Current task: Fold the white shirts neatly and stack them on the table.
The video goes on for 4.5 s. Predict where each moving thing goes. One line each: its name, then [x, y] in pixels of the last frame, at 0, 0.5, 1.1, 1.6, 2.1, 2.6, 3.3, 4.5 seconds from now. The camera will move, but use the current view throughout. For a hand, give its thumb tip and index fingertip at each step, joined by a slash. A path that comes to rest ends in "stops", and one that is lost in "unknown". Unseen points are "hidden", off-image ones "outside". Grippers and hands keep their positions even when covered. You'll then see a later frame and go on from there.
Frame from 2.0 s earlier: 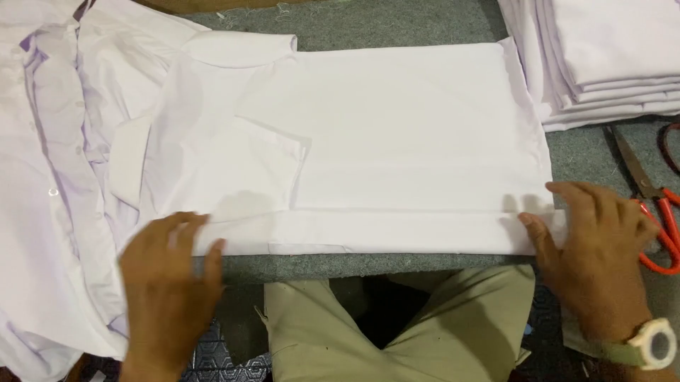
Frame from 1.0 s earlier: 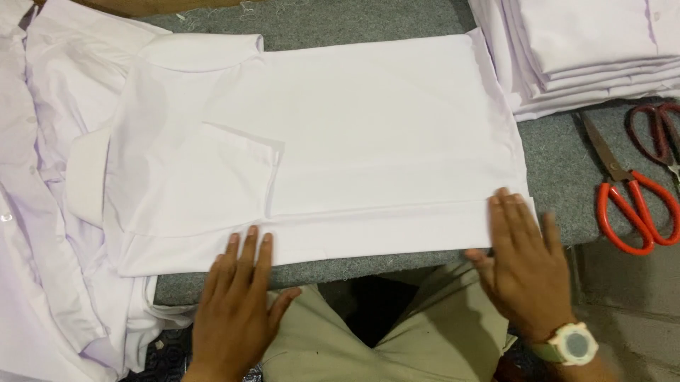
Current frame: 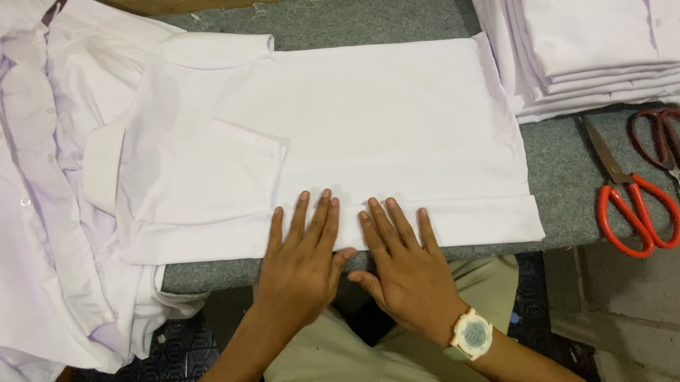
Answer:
left hand: [353, 250]/[338, 203] [234, 246]/[200, 206] [222, 245]/[168, 213] [245, 249]/[208, 212] [201, 249]/[154, 219] [273, 227]/[262, 184] [233, 155]/[238, 120] [229, 156]/[221, 133]
right hand: [348, 276]/[360, 213] [495, 249]/[506, 196] [516, 205]/[517, 195] [416, 258]/[428, 202] [492, 240]/[514, 185] [491, 242]/[516, 185] [247, 207]/[253, 163] [248, 201]/[257, 158]

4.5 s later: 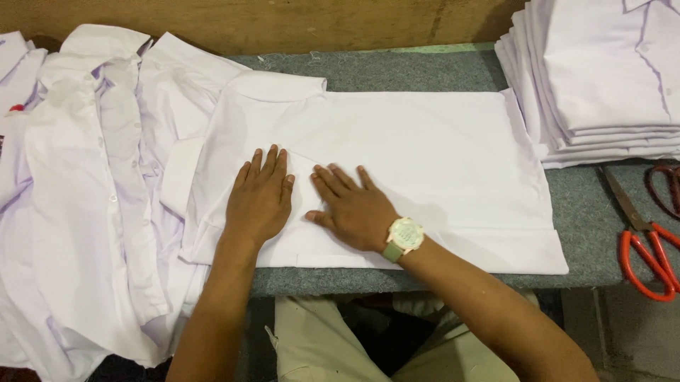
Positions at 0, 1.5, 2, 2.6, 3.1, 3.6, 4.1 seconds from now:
white short-sleeved shirt: [367, 178] [362, 179] [362, 180] [370, 189] [369, 182] [370, 181] [376, 191]
left hand: [292, 175]/[284, 155] [294, 177]/[284, 156] [296, 177]/[284, 156] [243, 79]/[219, 70] [200, 88]/[204, 78] [237, 66]/[218, 80] [229, 115]/[230, 107]
right hand: [305, 216]/[313, 179] [370, 166]/[373, 140] [474, 108]/[475, 91] [506, 94]/[525, 100] [537, 76]/[542, 85] [549, 66]/[549, 72] [555, 125]/[562, 125]

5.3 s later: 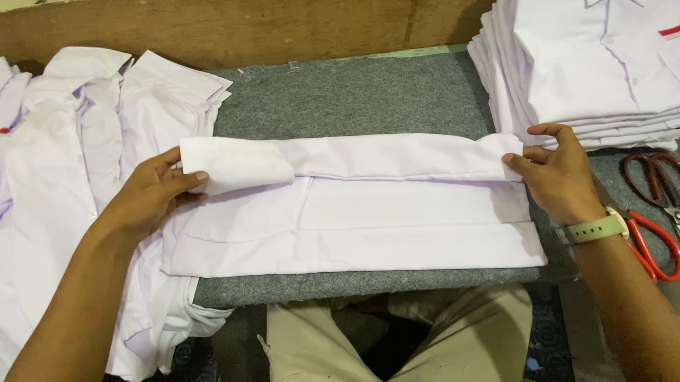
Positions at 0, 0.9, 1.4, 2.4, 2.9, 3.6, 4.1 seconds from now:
left hand: [205, 177]/[212, 151] [201, 143]/[189, 155] [198, 140]/[204, 131] [186, 143]/[199, 134] [177, 144]/[201, 131] [226, 169]/[215, 139] [259, 249]/[264, 239]
right hand: [507, 156]/[530, 135] [520, 134]/[517, 113] [523, 125]/[521, 119] [528, 119]/[523, 114] [526, 118]/[520, 109] [427, 173]/[416, 157] [507, 137]/[497, 152]

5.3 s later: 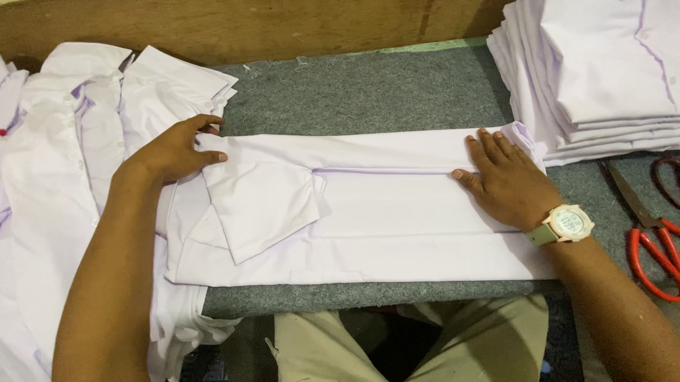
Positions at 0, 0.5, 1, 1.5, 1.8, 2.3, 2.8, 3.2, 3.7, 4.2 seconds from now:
white short-sleeved shirt: [359, 208] [352, 209] [354, 208] [351, 201] [349, 196] [348, 198] [344, 198] stops
left hand: [222, 157]/[222, 125] [291, 192]/[293, 178] [412, 202]/[413, 177] [443, 161]/[430, 127] [429, 167]/[429, 139] [340, 157]/[349, 155] [359, 130]/[359, 119] [348, 128]/[348, 116] [344, 132]/[343, 115] [366, 152]/[371, 148]
right hand: [457, 169]/[470, 141] [461, 170]/[453, 161] [502, 107]/[496, 91] [505, 98]/[503, 95] [515, 104]/[508, 93] [500, 129]/[510, 130] [507, 120]/[516, 107] [518, 124]/[512, 113] [545, 113]/[533, 109] [473, 144]/[473, 136]

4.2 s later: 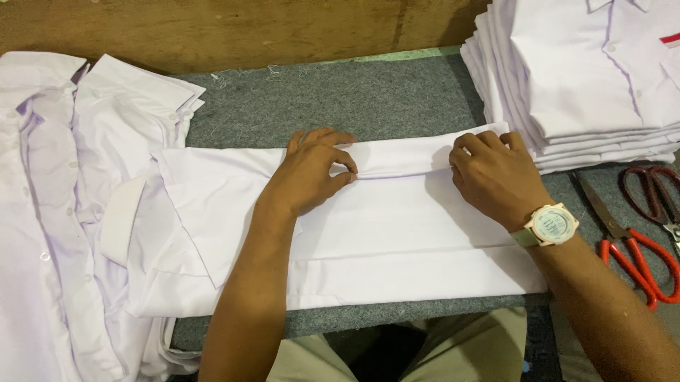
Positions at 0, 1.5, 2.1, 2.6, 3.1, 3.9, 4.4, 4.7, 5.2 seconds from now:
white short-sleeved shirt: [324, 227] [336, 228] [337, 239] [329, 218] [335, 192] [338, 186] [325, 227] [319, 230] [267, 201]
left hand: [350, 180]/[355, 175] [337, 168]/[327, 124] [172, 162]/[170, 174] [167, 134]/[168, 129] [276, 77]/[281, 29] [447, 313]/[443, 317] outside unknown
right hand: [459, 167]/[459, 159] [427, 171]/[438, 143] [434, 182]/[440, 151] [458, 151]/[467, 147] [462, 158]/[477, 145] [507, 174]/[501, 152] [508, 310]/[488, 281] [512, 341]/[488, 333] [392, 138]/[380, 95]

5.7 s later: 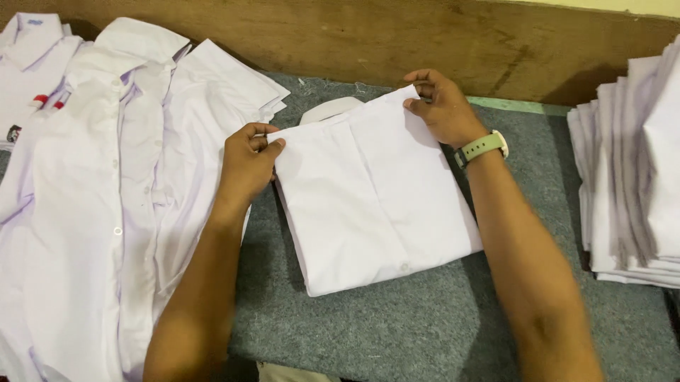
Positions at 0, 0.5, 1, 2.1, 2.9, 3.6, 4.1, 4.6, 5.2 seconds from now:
white short-sleeved shirt: [372, 196] [374, 190] [374, 186] [410, 214] [410, 227] [399, 230] [390, 230] [384, 228] [375, 234]
left hand: [281, 140]/[279, 134] [284, 136]/[277, 131] [276, 128]/[270, 125] [317, 271]/[325, 270] [351, 341]/[347, 348] [349, 349]/[337, 332] [344, 352]/[341, 347] [335, 356]/[333, 352] [328, 358]/[327, 344]
right hand: [405, 101]/[405, 82] [408, 103]/[406, 89] [408, 91]/[413, 78] [347, 313]/[332, 288] [342, 324]/[331, 298] [327, 327]/[331, 320] [291, 341]/[333, 309] [280, 321]/[327, 281] [245, 214]/[271, 204]

